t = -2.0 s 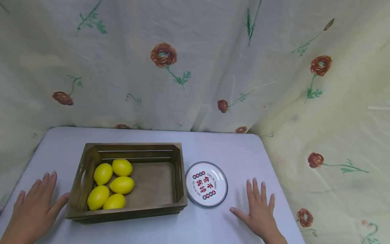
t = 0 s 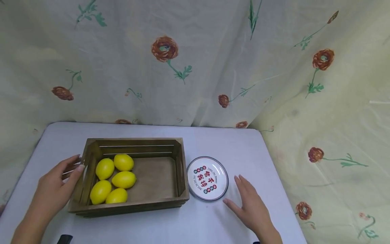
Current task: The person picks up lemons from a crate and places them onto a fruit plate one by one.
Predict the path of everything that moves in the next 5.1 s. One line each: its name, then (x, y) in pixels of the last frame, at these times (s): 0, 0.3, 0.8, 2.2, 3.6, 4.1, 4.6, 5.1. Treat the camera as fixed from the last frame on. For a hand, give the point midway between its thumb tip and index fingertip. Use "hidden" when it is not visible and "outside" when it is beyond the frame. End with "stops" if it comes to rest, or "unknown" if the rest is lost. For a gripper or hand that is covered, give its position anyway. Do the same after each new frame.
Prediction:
right hand: (232, 184) (228, 179) (208, 165) (137, 173) (131, 176) (132, 176) (137, 176) (139, 171)

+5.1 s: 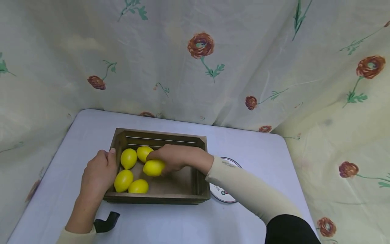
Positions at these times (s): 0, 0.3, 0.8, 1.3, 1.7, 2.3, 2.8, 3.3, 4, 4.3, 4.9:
yellow lemon: (154, 168) (156, 166) (161, 168) (169, 172) (180, 173) (206, 172) (220, 169) (228, 171) (230, 173) (230, 171) (228, 166)
right hand: (162, 165) (164, 163) (169, 165) (176, 168) (186, 171) (210, 170) (223, 169) (230, 169) (234, 173) (233, 170) (231, 164)

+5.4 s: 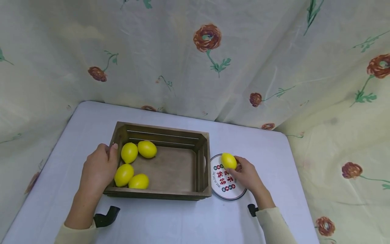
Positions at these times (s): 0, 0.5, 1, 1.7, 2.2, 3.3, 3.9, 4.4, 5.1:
yellow lemon: (147, 149) (147, 149) (147, 149) (147, 149) (147, 149) (147, 149) (147, 149) (145, 148) (145, 160)
right hand: (232, 160) (232, 161) (232, 161) (232, 161) (233, 157) (202, 138) (162, 146) (152, 150) (150, 159)

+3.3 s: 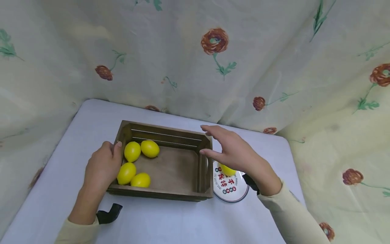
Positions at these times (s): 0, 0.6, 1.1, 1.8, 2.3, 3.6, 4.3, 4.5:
yellow lemon: (150, 148) (150, 148) (148, 148) (148, 159) (154, 159) (208, 156) (244, 167) (245, 171)
right hand: (206, 140) (165, 146) (155, 150) (153, 159) (161, 157) (210, 155) (243, 164) (245, 167)

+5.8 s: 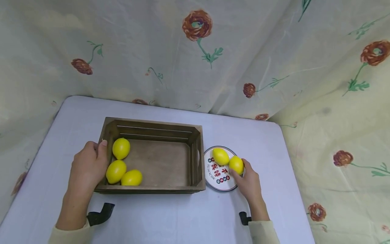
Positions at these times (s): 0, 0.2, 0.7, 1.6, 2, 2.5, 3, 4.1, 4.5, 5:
right hand: (239, 161) (239, 160) (235, 156) (235, 158) (236, 158) (233, 151) (215, 140) (152, 152) (143, 162) (140, 171)

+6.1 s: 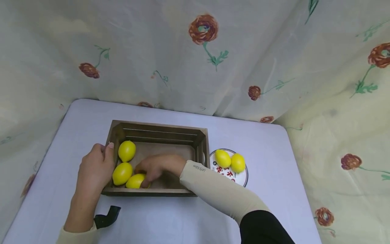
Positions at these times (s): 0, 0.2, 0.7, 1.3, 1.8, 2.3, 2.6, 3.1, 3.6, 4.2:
yellow lemon: (136, 182) (142, 181) (138, 178) (135, 162) (137, 152) (149, 151) (160, 147) (190, 154) (216, 157) (217, 175)
right hand: (150, 179) (151, 177) (149, 174) (144, 159) (147, 151) (157, 151) (167, 147) (195, 154) (220, 156) (220, 172)

